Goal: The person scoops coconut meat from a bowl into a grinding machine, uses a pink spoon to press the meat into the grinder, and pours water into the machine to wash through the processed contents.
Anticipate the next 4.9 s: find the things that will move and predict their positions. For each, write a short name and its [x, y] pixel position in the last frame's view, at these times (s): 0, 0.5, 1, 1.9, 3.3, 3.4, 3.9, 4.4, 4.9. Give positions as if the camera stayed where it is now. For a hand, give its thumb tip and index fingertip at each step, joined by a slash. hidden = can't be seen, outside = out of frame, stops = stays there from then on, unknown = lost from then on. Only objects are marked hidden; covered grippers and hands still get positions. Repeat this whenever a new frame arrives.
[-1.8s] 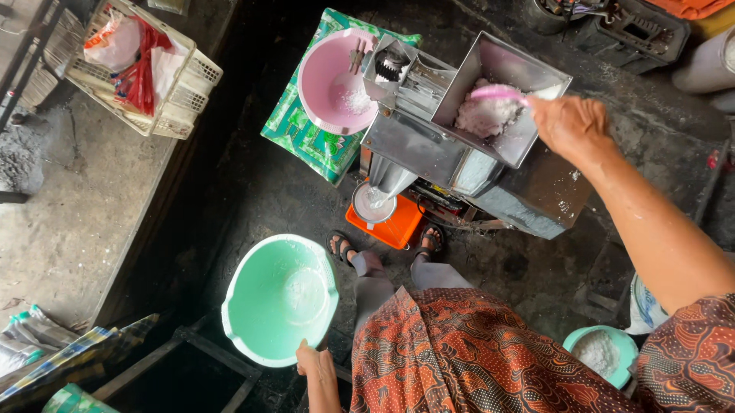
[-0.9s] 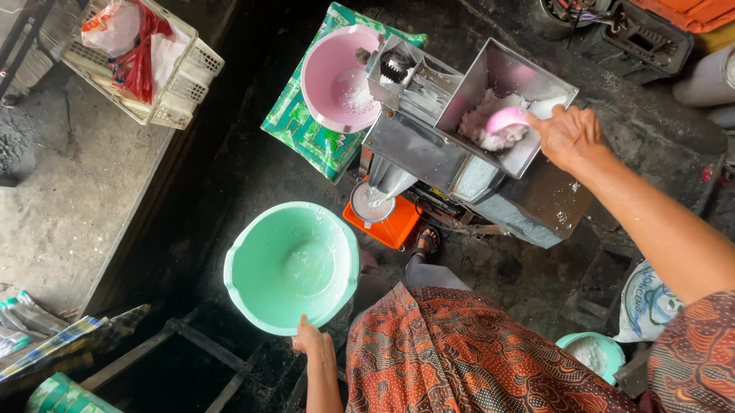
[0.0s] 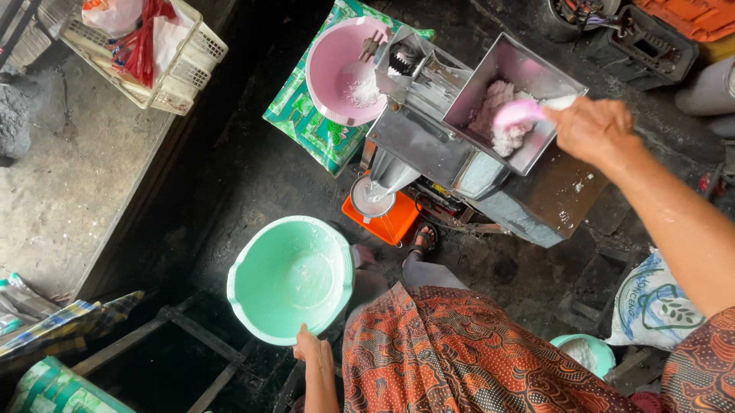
pink plastic spoon: [523, 112] [509, 111] [545, 84] [515, 144] [510, 123] [512, 122] [531, 110] [516, 99] [522, 94]
right hand: [554, 115]/[564, 131] [529, 117]/[543, 142] [569, 97]/[582, 123] [558, 150]/[540, 138] [531, 119]/[552, 121] [536, 118]/[556, 120] [560, 128]/[554, 107] [537, 105]/[554, 139] [542, 111]/[549, 108]

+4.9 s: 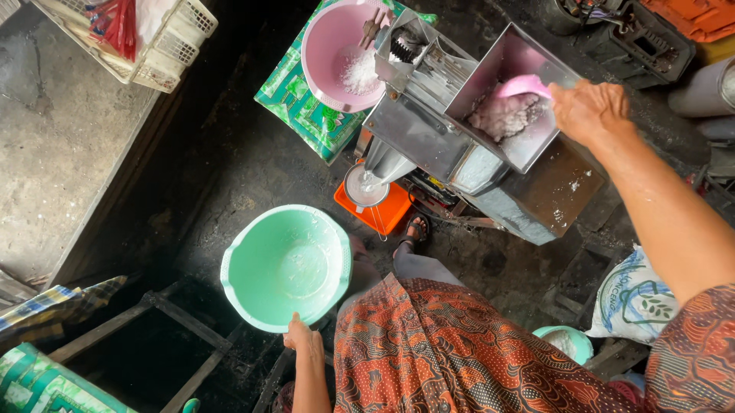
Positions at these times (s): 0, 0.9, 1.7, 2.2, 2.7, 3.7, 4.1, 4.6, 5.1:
pink plastic spoon: [529, 86] [529, 102] [506, 113] [519, 114] [534, 96] [520, 108] [496, 123] [535, 78] [513, 109]
left hand: [295, 311]/[283, 334] [294, 314]/[289, 329] [293, 317]/[283, 336] [293, 316]/[283, 336] [295, 313]/[290, 325] [293, 319]/[289, 335] [294, 318]/[291, 332] [290, 325]/[282, 344] [289, 317]/[283, 331]
right hand: [549, 104]/[555, 102] [566, 124]/[558, 129] [537, 134]/[541, 128] [543, 118]/[554, 114] [551, 132]/[556, 122] [540, 116]/[559, 136] [529, 141]/[531, 159] [561, 99]/[568, 125] [533, 120]/[547, 139]

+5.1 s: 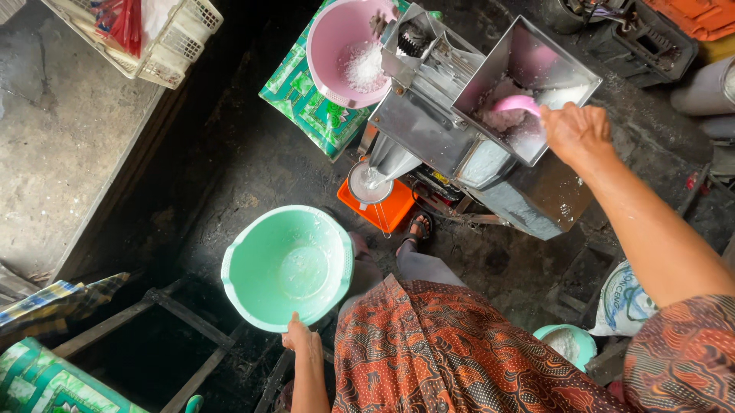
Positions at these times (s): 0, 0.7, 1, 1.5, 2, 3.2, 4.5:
mint green plastic basin: [287, 268] [289, 271] [290, 270] [290, 274] [294, 275] [284, 296] [248, 319]
pink plastic spoon: [520, 103] [540, 73] [519, 109] [537, 79] [513, 91] [593, 152] [460, 290]
left hand: [293, 313]/[286, 328] [295, 314]/[288, 333] [297, 313]/[290, 327] [297, 316]/[292, 332] [300, 320]/[292, 335] [309, 336]/[303, 351] [261, 363]/[256, 369]
right hand: [540, 114]/[555, 133] [560, 99]/[572, 124] [533, 116]/[557, 145] [550, 103]/[565, 127] [534, 116]/[540, 124] [597, 192]/[584, 205] [463, 318]/[462, 321]

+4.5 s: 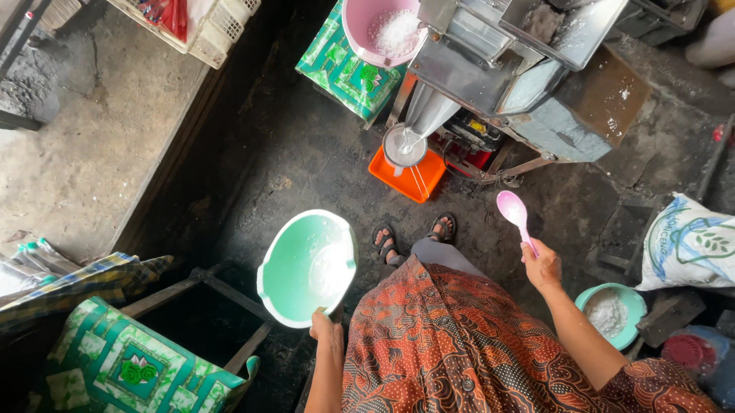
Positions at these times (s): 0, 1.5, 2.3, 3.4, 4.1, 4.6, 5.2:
mint green plastic basin: [307, 268] [311, 283] [312, 291] [323, 257] [358, 279] [350, 245] [347, 250]
pink plastic spoon: [517, 218] [494, 232] [487, 222] [518, 128] outside [599, 3] [602, 6]
left hand: [324, 309]/[317, 318] [326, 325]/[320, 336] [329, 332]/[322, 344] [334, 301]/[317, 318] [381, 303]/[381, 303] [371, 284]/[374, 286] [375, 288]/[376, 286]
right hand: [524, 244]/[522, 249] [501, 257]/[498, 265] [498, 248]/[495, 249] [535, 159]/[539, 161] [597, 37]/[612, 25] [584, 46]/[612, 28] [585, 51]/[610, 35]

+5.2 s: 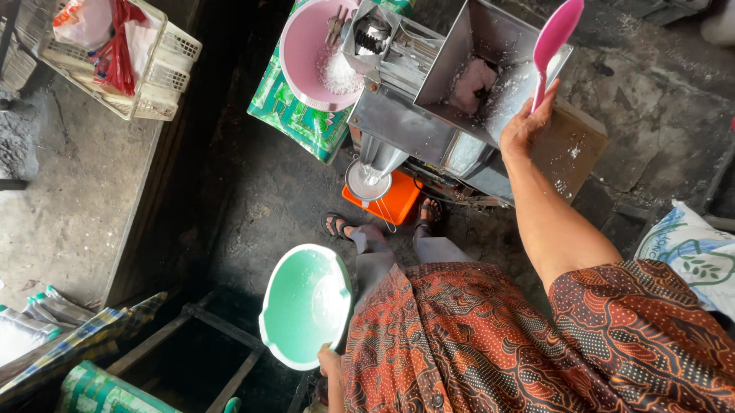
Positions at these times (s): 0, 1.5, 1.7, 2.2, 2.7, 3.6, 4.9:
mint green plastic basin: [305, 306] [312, 311] [308, 310] [304, 298] [301, 303] [302, 304] [286, 265]
left hand: [332, 346]/[336, 340] [334, 352]/[339, 340] [333, 344]/[336, 346] [329, 336]/[324, 351] [327, 340]/[321, 355] [326, 340]/[323, 355] [309, 311]/[298, 321]

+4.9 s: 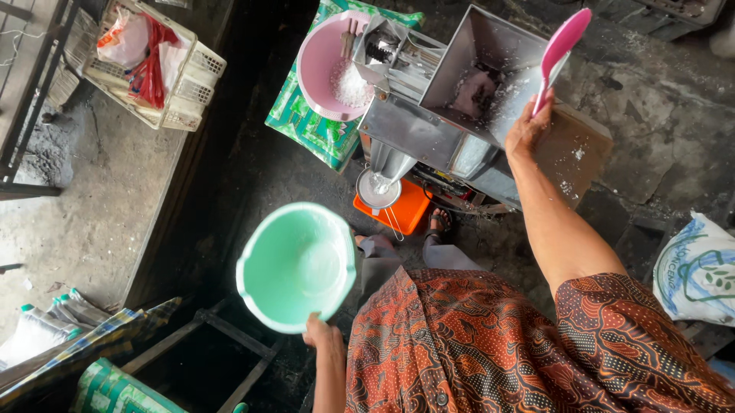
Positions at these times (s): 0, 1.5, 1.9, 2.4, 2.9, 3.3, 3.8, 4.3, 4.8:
mint green plastic basin: [296, 267] [372, 41] [373, 43] [368, 45] [323, 53] [306, 39] [278, 23] [252, 35] [231, 88]
pink plastic spoon: [558, 55] [540, 81] [564, 71] [554, 69] [544, 76] [562, 74] [568, 81] [563, 98] [560, 99]
left hand: [318, 313]/[307, 324] [377, 114]/[366, 133] [380, 119]/[365, 137] [378, 118]/[360, 130] [331, 130]/[316, 146] [305, 116]/[292, 124] [287, 99]/[275, 109] [253, 105]/[243, 113] [233, 149]/[228, 150]
right hand: [538, 97]/[552, 82] [527, 115]/[539, 105] [562, 115]/[557, 119] [519, 113]/[550, 96] [529, 123]/[540, 111] [539, 115]/[547, 118] stops

